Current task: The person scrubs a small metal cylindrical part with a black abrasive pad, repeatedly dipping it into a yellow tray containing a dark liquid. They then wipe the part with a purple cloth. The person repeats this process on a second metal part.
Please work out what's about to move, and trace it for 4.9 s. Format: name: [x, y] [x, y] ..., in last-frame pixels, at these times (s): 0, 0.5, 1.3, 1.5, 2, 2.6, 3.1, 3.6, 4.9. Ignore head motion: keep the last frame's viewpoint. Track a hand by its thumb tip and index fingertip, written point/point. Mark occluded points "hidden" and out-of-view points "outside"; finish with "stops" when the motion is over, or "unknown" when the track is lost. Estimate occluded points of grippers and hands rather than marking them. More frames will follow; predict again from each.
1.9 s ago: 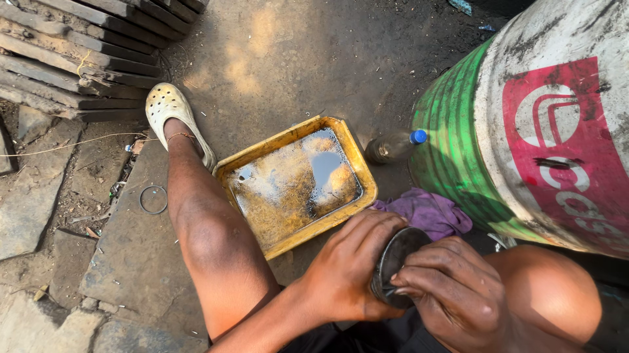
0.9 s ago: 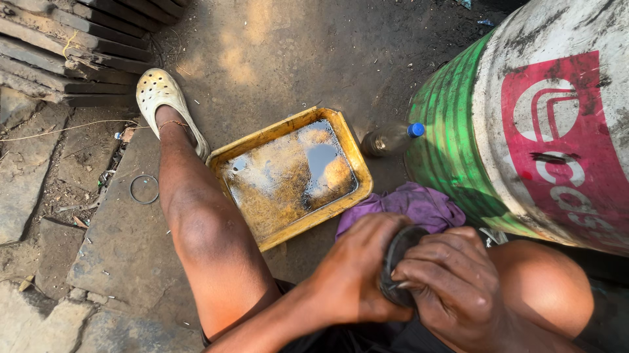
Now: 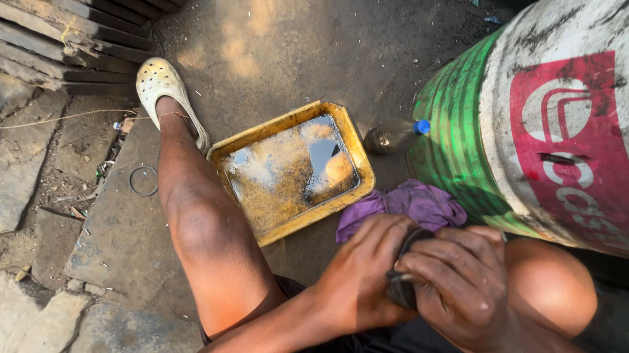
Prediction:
dark metal piston: [403, 267] [393, 251] [391, 232] [399, 235] [393, 232] [408, 262] [396, 248] [392, 247] [388, 237]
small black abrasive piece: [396, 276] [440, 263] [392, 272] [396, 267] [396, 267] [413, 238] hidden hidden hidden
left hand: [415, 303]/[412, 217] [405, 285]/[383, 202] [395, 268]/[371, 194] [403, 268]/[385, 194] [398, 270]/[378, 195] [412, 289]/[408, 215] [402, 288]/[393, 209] [401, 287]/[390, 207] [391, 275]/[379, 197]
right hand: [415, 268]/[411, 258] [431, 260]/[442, 246] [398, 272]/[405, 265] [397, 271]/[412, 268] [399, 273]/[415, 273] [416, 247]/[431, 251] [408, 245]/[418, 249] [393, 259]/[400, 253] [391, 249]/[396, 241]

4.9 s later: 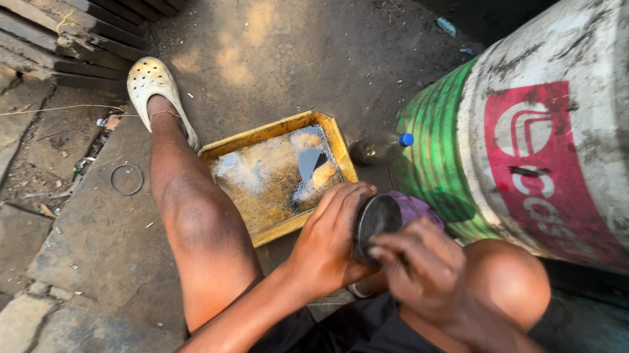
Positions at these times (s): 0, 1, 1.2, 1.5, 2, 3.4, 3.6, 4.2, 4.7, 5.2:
dark metal piston: [375, 227] [376, 228] [383, 231] [402, 240] [409, 266] [392, 262] [390, 266] [390, 273] [388, 245] [385, 265]
small black abrasive piece: hidden [437, 212] [428, 200] [445, 210] [437, 228] [382, 296] [381, 280] [387, 252] [372, 279] [378, 245]
left hand: [377, 264]/[368, 188] [391, 251]/[364, 188] [400, 260]/[368, 195] [400, 276]/[388, 204] [406, 311]/[402, 224] [388, 304]/[400, 224] [389, 304]/[402, 224] [397, 295]/[395, 218] [390, 282]/[385, 209] [395, 291]/[390, 219]
right hand: [378, 237]/[384, 229] [439, 209]/[436, 207] [432, 205]/[418, 201] [452, 213]/[439, 207] [439, 226]/[428, 223] [389, 286]/[397, 272] [389, 276]/[397, 266] [392, 257]/[401, 250] [389, 269]/[389, 256] [393, 256]/[393, 241]

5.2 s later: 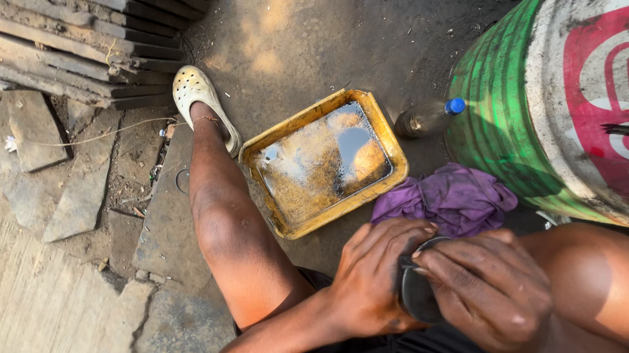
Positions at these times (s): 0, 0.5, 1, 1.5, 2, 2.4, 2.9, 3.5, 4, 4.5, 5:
dark metal piston: [418, 284] [426, 269] [421, 291] [461, 302] [441, 303] [426, 276] [424, 269] [422, 254] [446, 296] [447, 266] [437, 298]
small black abrasive piece: [408, 263] [388, 310] [443, 290] [506, 268] [471, 294] [411, 282] [413, 279] [400, 294] [444, 229] [491, 217] [471, 246]
left hand: [432, 313]/[421, 234] [426, 317]/[414, 237] [417, 323]/[412, 244] [445, 341]/[438, 254] [443, 336]/[449, 246] [429, 303]/[434, 230] [423, 294]/[427, 225] [417, 281]/[407, 218] [443, 298]/[445, 249] [463, 318]/[401, 230] [435, 346]/[426, 241]
right hand: [427, 275]/[423, 261] [414, 305]/[405, 289] [444, 289]/[453, 270] [517, 272]/[503, 258] [464, 296]/[478, 280] [426, 280]/[435, 278] [426, 275]/[429, 269] [423, 288]/[420, 278] [471, 238]/[471, 221] [502, 217]/[487, 209] [473, 248]/[464, 241]

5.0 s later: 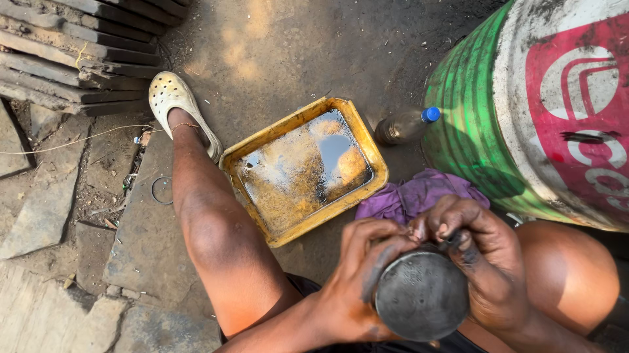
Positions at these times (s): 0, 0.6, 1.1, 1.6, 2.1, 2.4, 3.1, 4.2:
dark metal piston: [421, 294] [420, 312] [404, 270] [400, 271] [404, 267] [402, 261] [379, 254] [381, 267]
small black abrasive piece: [451, 241] [454, 291] [381, 303] [386, 285] [384, 295] [382, 293] hidden [384, 254]
left hand: [420, 342]/[408, 239] [417, 349]/[423, 253] [397, 309]/[407, 236] [399, 310]/[401, 234] [407, 310]/[400, 231] [406, 307]/[397, 226] [394, 297]/[373, 213] [394, 290]/[375, 224]
right hand: [453, 243]/[444, 237] [453, 287]/[459, 272] [394, 293]/[398, 283] [398, 279]/[401, 274] [407, 278]/[403, 270] [403, 280]/[403, 273] [396, 260]/[386, 251] [399, 259]/[394, 251]

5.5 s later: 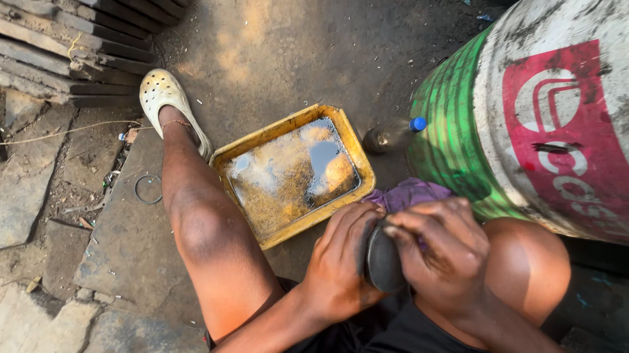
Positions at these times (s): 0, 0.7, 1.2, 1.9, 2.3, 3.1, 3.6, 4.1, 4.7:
dark metal piston: [381, 257] [404, 254] [410, 281] [409, 289] [394, 284] [389, 273] [390, 262] stops
small black abrasive piece: [386, 226] [430, 203] [436, 223] [436, 271] [390, 289] [384, 283] [392, 271] [387, 266] [391, 242]
left hand: [392, 277]/[376, 212] [411, 292]/[384, 210] [392, 309]/[400, 236] [412, 332]/[408, 247] [400, 328]/[405, 236] [403, 320]/[398, 227] [407, 301]/[378, 217] [402, 298]/[383, 225] [400, 291]/[384, 216]
right hand: [394, 234]/[397, 228] [439, 203]/[427, 204] [441, 222]/[429, 222] [431, 276]/[442, 263] [394, 282]/[401, 273] [401, 279]/[399, 269] [402, 260]/[408, 254] [388, 259]/[397, 252] [393, 253]/[410, 255]

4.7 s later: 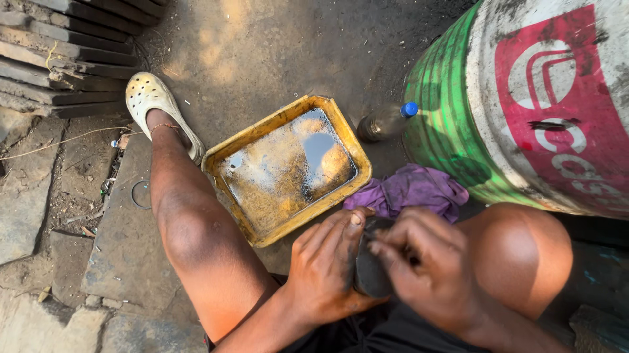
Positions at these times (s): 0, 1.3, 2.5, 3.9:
dark metal piston: [371, 261] [371, 264] [370, 268] [375, 274]
small black abrasive piece: [371, 240] [384, 267] [385, 279] [399, 259]
left hand: [386, 288]/[362, 214] [381, 297]/[369, 223] [382, 298]/[368, 226] [392, 300]/[374, 228]
right hand: [375, 250]/[392, 252] [377, 268]/[383, 250] [371, 269]/[378, 257] [387, 268]/[393, 255]

